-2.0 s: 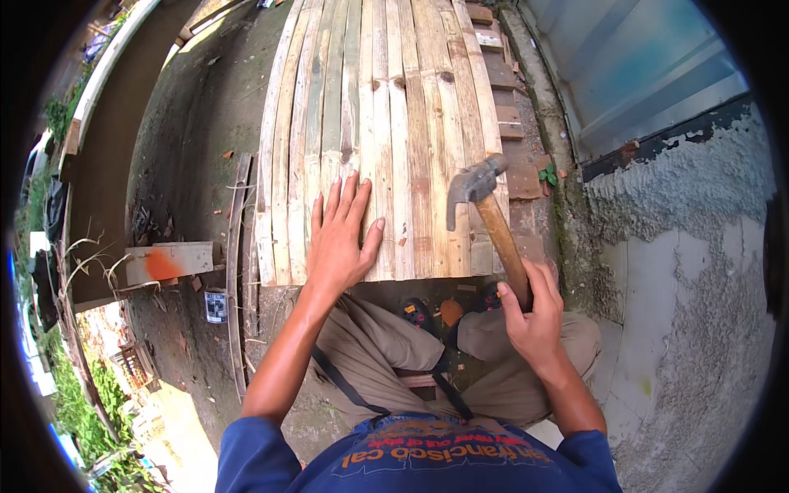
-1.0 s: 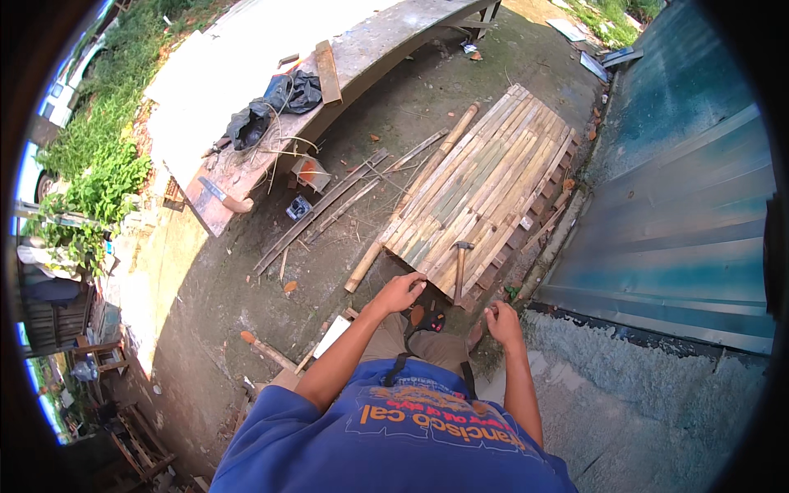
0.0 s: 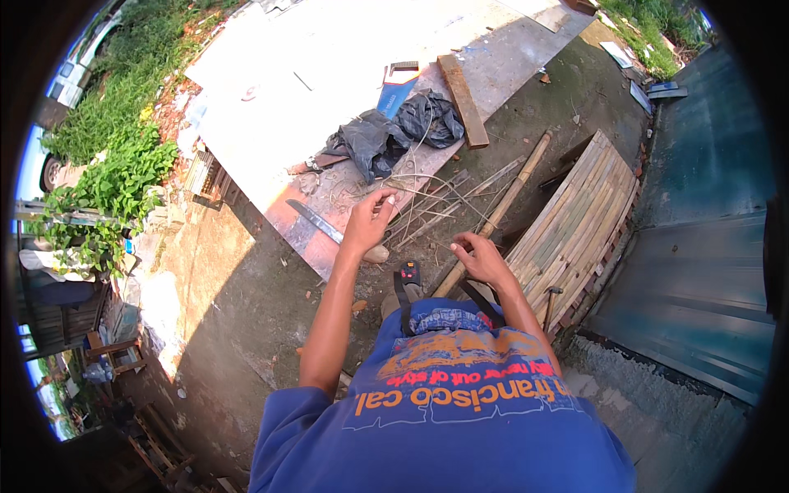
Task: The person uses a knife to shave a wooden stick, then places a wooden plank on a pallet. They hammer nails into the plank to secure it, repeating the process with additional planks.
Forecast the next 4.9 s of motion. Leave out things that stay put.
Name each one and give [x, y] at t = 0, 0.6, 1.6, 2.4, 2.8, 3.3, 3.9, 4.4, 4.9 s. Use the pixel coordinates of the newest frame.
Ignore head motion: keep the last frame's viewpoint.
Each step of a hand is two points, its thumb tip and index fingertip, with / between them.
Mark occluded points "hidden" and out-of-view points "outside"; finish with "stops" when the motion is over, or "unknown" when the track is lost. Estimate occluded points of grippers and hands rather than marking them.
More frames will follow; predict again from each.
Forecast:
left hand: [392, 202]/[395, 194] [416, 157]/[418, 156] [443, 132]/[443, 131] [527, 148]/[529, 144] [576, 125]/[575, 125] [624, 136]/[622, 135] [619, 124]/[619, 126] [601, 144]/[600, 152] [529, 135]/[523, 140]
right hand: [458, 245]/[461, 239] [445, 145]/[443, 142] [461, 124]/[459, 124] [562, 182]/[559, 186] [589, 183]/[586, 185] [611, 169]/[607, 174] [591, 142]/[585, 148] [573, 133]/[565, 141] [387, 139]/[380, 149]

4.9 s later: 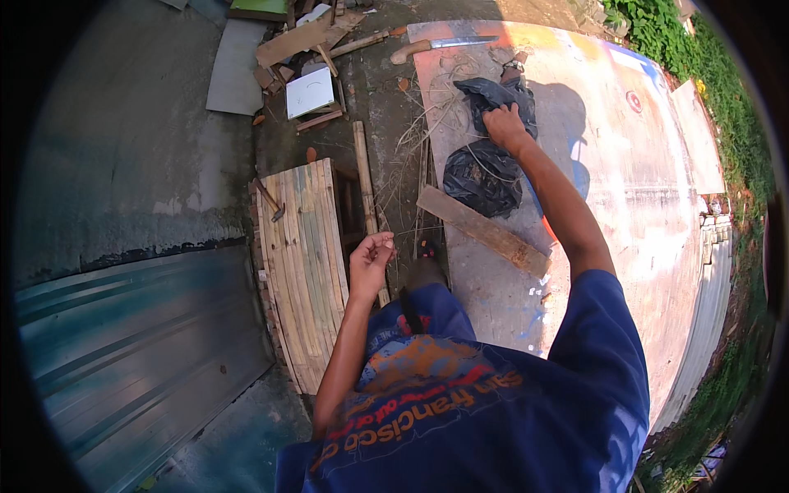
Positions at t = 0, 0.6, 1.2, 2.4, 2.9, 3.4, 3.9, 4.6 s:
claw hammer with wooden handle: [269, 198] [269, 198] [269, 198] [269, 198] [269, 198] [277, 197] [288, 197] [274, 256]
crumpled black plastic bag: [496, 101] [532, 133] [517, 116] [517, 116] [517, 116] hidden hidden hidden
left hand: [388, 241]/[390, 235] [419, 210]/[422, 206] [355, 223]/[358, 217] [270, 309]/[272, 306] [280, 296]/[281, 296] [273, 253]/[272, 255] [264, 283]/[264, 284] [260, 284]/[259, 286]
right hand: [498, 133]/[492, 121] [541, 168]/[536, 154] [428, 216]/[429, 204] [294, 297]/[289, 286] [298, 255]/[288, 247] [287, 191]/[277, 200] [295, 196]/[288, 191] [265, 260]/[275, 258]

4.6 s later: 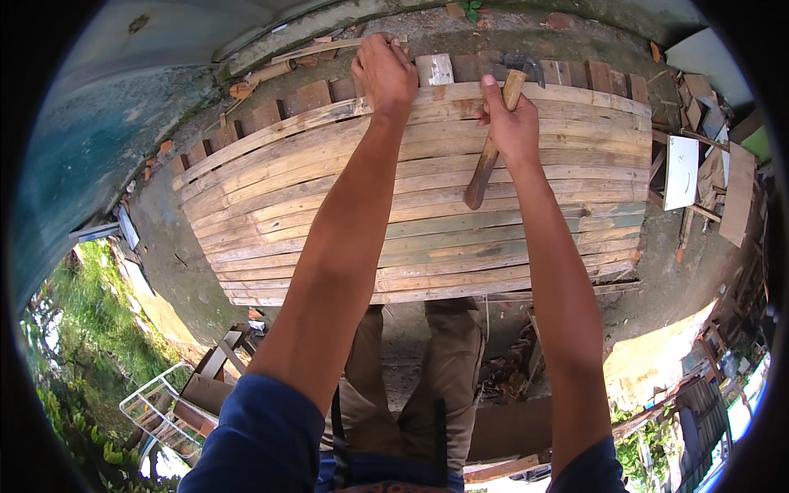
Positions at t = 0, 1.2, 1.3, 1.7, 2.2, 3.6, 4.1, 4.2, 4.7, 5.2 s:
claw hammer with wooden handle: [501, 123] [488, 119] [490, 119] [485, 128] [464, 144] [479, 161] [449, 174] [448, 156] [469, 180] [467, 180]
left hand: [398, 43]/[392, 39] [436, 90]/[432, 82] [438, 91]/[432, 82] [440, 93]/[437, 86] [438, 96]/[439, 88] [421, 89]/[420, 75] [374, 60]/[367, 76] [375, 59]/[369, 75] [417, 108]/[403, 89] [420, 95]/[398, 52]
right hand: [484, 81]/[482, 104] [493, 65]/[479, 74] [494, 65]/[481, 74] [482, 85]/[475, 101] [454, 119]/[461, 132] [475, 132]/[466, 145] [447, 161]/[438, 155] [445, 147]/[440, 139] [466, 169]/[464, 164] [463, 169]/[464, 164]

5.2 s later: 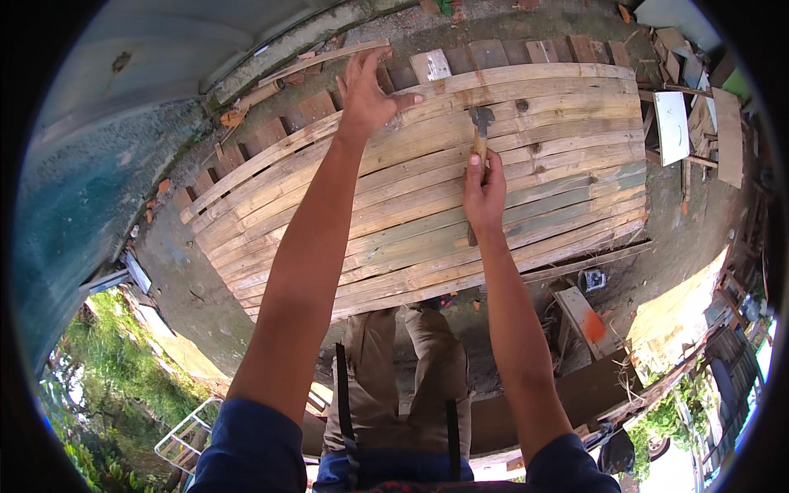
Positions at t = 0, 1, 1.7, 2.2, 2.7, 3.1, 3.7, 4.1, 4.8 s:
claw hammer with wooden handle: [478, 166] [498, 133] [508, 139] [514, 153] [534, 141] [473, 151] [515, 176] [514, 157] [518, 161]
left hand: [419, 92]/[390, 54] [384, 69]/[372, 75] stops
right hand: [473, 157]/[471, 152] [484, 148]/[470, 153] [489, 156]/[479, 163] [493, 178]/[472, 192] [515, 178]/[476, 176] [473, 190]/[457, 206] [491, 198]/[466, 188] [502, 186]/[469, 182] [518, 184]/[467, 188]

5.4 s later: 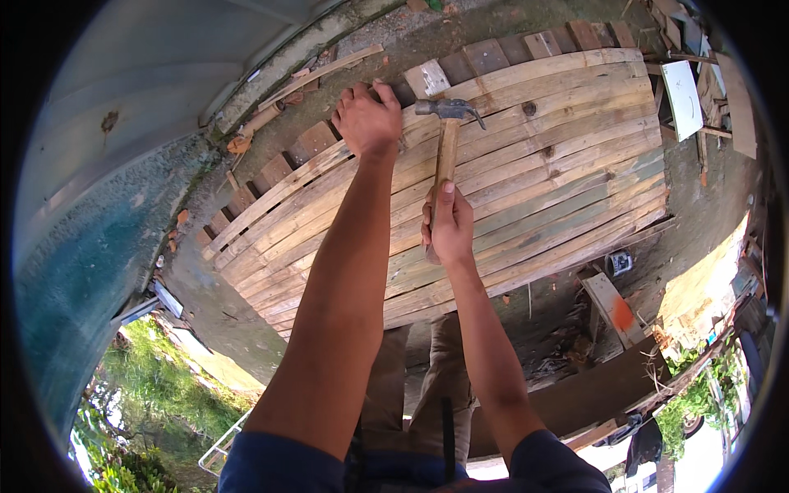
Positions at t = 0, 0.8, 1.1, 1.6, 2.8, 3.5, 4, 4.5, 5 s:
claw hammer with wooden handle: [445, 166] [472, 160] [472, 162] [483, 165] [471, 154] [513, 215] [496, 244] stops
left hand: [377, 82]/[365, 90] [375, 84]/[364, 91] [379, 84]/[366, 92] [379, 83]/[367, 93] [379, 90]/[368, 100] [387, 104]/[372, 84] [436, 228]/[437, 204] [611, 400]/[613, 387] [611, 418]/[621, 413]
right hand: [451, 179]/[432, 200] [458, 177]/[451, 191] [466, 182]/[467, 179] [470, 188]/[473, 191] [468, 184]/[474, 187] [496, 244]/[516, 231] [535, 295]/[546, 287] [578, 448]/[581, 441] [608, 425]/[612, 424]

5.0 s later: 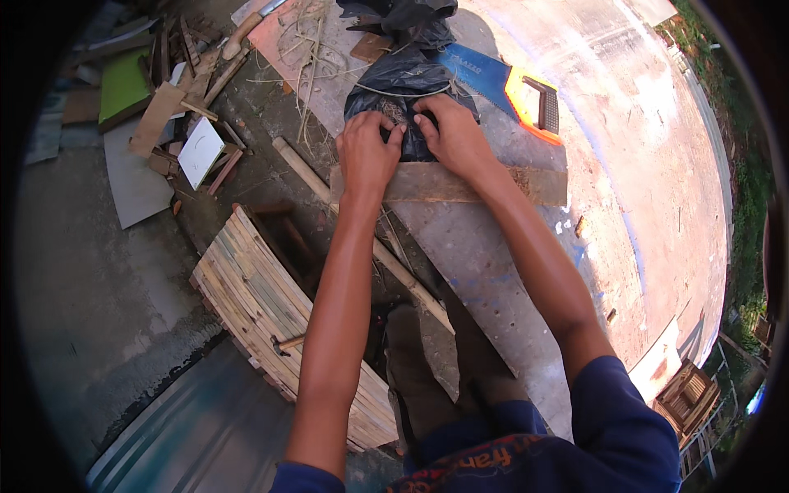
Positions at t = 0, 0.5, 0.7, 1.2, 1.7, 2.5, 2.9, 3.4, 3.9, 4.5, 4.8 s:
claw hammer with wooden handle: [291, 343] [291, 343] [291, 343] [291, 343] [291, 343] [291, 343] [291, 343] [302, 326] [299, 316] [294, 315] [349, 409]
small metal nail: hidden hidden hidden hidden hidden [322, 254] [320, 355] [353, 400] [376, 416] [407, 432] [425, 452]
left hand: [403, 132]/[389, 115] [410, 144]/[385, 98] [411, 140]/[381, 92] [408, 137]/[382, 92] [408, 129]/[383, 106] [319, 266]/[321, 253] [316, 359]/[321, 352] [349, 402]/[353, 398] [373, 418]/[376, 413] [404, 433]/[406, 430] [424, 453]/[426, 450]
right hand: [426, 119]/[424, 107] [420, 115]/[420, 95] [414, 115]/[416, 96] [411, 114]/[414, 93] [415, 105]/[419, 97] [332, 264]/[333, 260] [310, 325]/[313, 319] [327, 319]/[314, 308] [318, 303]/[311, 297] [314, 307]/[310, 298] [364, 402]/[368, 392]

